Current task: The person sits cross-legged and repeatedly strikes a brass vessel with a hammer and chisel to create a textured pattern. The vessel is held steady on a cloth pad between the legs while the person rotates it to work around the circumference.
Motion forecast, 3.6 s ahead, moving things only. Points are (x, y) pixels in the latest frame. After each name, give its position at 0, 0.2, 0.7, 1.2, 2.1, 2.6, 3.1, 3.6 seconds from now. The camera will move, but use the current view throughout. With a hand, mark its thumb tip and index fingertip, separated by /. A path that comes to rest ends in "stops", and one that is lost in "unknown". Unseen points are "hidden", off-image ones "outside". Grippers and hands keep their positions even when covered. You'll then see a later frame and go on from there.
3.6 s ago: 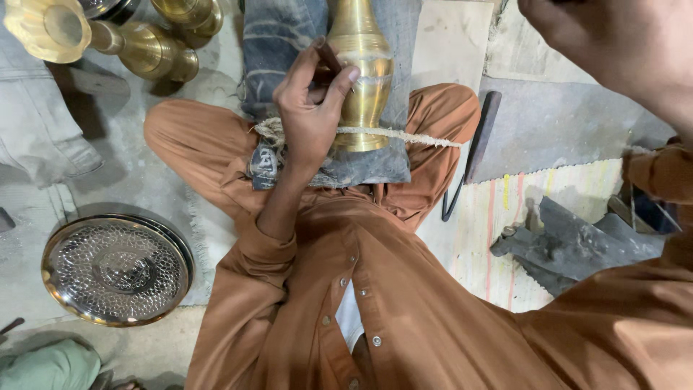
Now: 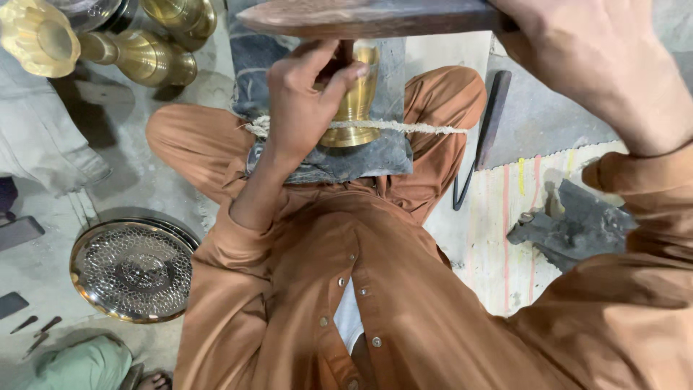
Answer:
wooden striking stick (mallet): (390, 17) (468, 14) (420, 42) (453, 80) (464, 91) (448, 93) (458, 30) (451, 11)
small metal chisel: (344, 54) (351, 47) (374, 63) (385, 78) (389, 76) (385, 78) (371, 57) (319, 45)
left hand: (362, 63)/(344, 28) (366, 67)/(357, 26) (375, 87)/(386, 46) (374, 104)/(396, 72) (378, 98)/(412, 63) (375, 96)/(408, 65) (374, 79)/(385, 36) (340, 56)/(323, 27)
right hand: (500, 27)/(519, 7) (491, 52)/(508, 11) (466, 98)/(507, 58) (451, 120)/(487, 95) (459, 127)/(492, 106) (463, 116)/(501, 96) (475, 80)/(506, 32) (504, 65)/outside

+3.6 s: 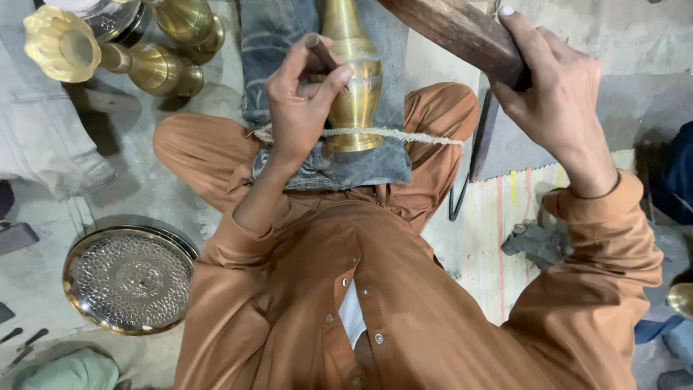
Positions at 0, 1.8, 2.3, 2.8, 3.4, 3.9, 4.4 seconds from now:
wooden striking stick (mallet): (449, 30) (378, 12) (409, 23) (440, 24) (424, 61) (448, 57) (493, 48)
small metal chisel: (326, 58) (326, 65) (325, 71) (338, 70) (367, 78) (373, 82) (373, 82)
left hand: (346, 69)/(330, 42) (348, 71)/(326, 39) (345, 77)/(327, 52) (359, 80)/(343, 58) (377, 92)/(380, 54) (378, 100)/(381, 67) (375, 102)/(382, 67)
right hand: (498, 80)/(508, 19) (480, 0)/outside (526, 47)/(523, 14) (512, 52)/(503, 24) (483, 89)/(502, 41) (467, 93)/(509, 49) (475, 88)/(505, 54)

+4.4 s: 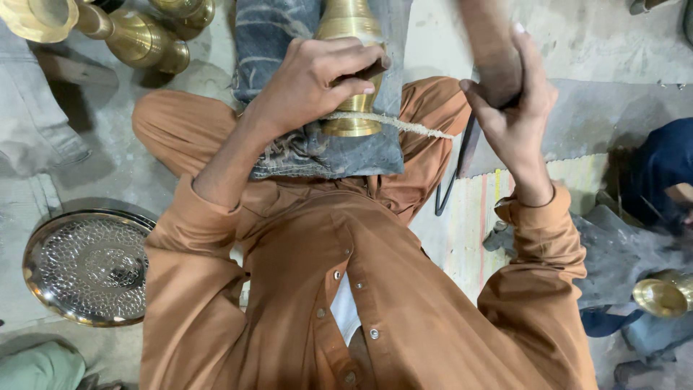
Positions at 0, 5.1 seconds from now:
wooden striking stick (mallet): (489, 43) (473, 77)
small metal chisel: (370, 69) outside
left hand: (371, 90)/(380, 55) outside
right hand: (469, 83)/(501, 49) (430, 121)/(446, 106)

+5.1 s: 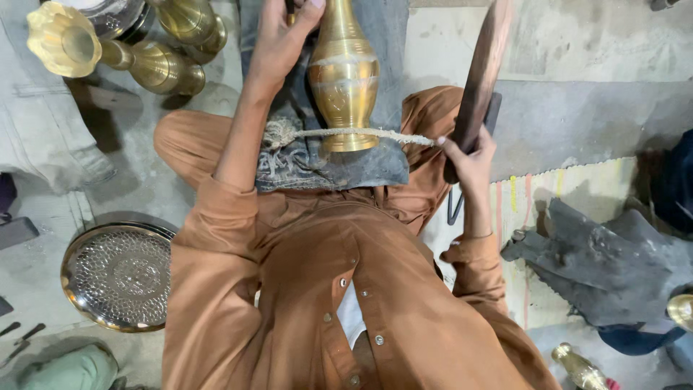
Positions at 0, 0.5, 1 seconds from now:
wooden striking stick (mallet): (480, 85) (485, 108) (493, 87)
small metal chisel: (291, 11) (278, 1) (293, 48)
left hand: outside outside (313, 61)/(301, 41)
right hand: (437, 130)/(453, 115) (445, 142)/(454, 130) (461, 144)/(468, 120)

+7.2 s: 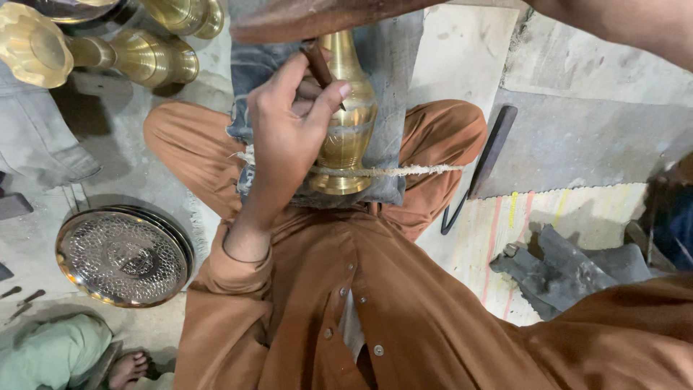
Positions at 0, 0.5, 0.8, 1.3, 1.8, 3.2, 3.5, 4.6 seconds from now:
wooden striking stick (mallet): hidden (423, 15) (518, 35) (563, 79) (577, 124) (530, 172) (494, 165) (451, 168)
small metal chisel: (323, 71) (351, 64) (372, 68) (387, 88) (395, 112) (408, 108) (398, 124) (391, 142)
left hand: (345, 82)/(327, 56) (362, 87)/(355, 57) (372, 96)/(363, 71) (374, 120)/(397, 89) (374, 131)/(391, 109) (381, 130)/(432, 93) (374, 137)/(428, 124) (363, 149)/(411, 146)

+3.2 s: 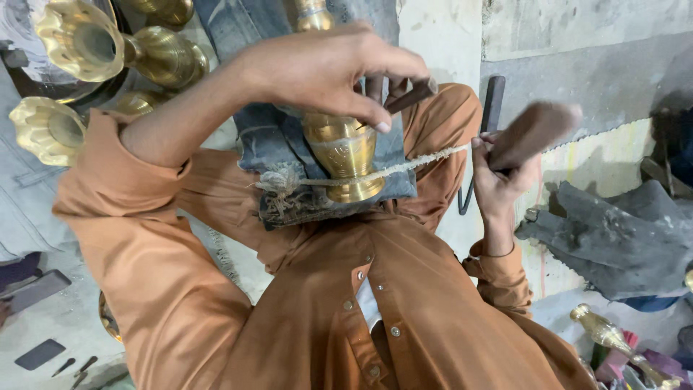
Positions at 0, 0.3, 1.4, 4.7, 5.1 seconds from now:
wooden striking stick (mallet): (533, 134) (495, 136) (454, 149) (257, 89) (176, 106)
small metal chisel: (403, 103) (395, 120) (393, 139) (300, 134) (300, 138)
left hand: (382, 130)/(422, 84) (376, 138)/(424, 114) (368, 152)/(413, 138) (326, 124)/(305, 122) (327, 128)/(308, 131)
right hand: (473, 141)/(498, 141) (465, 149)/(496, 137) (454, 150)/(495, 125) outside (358, 33)/(333, 14)

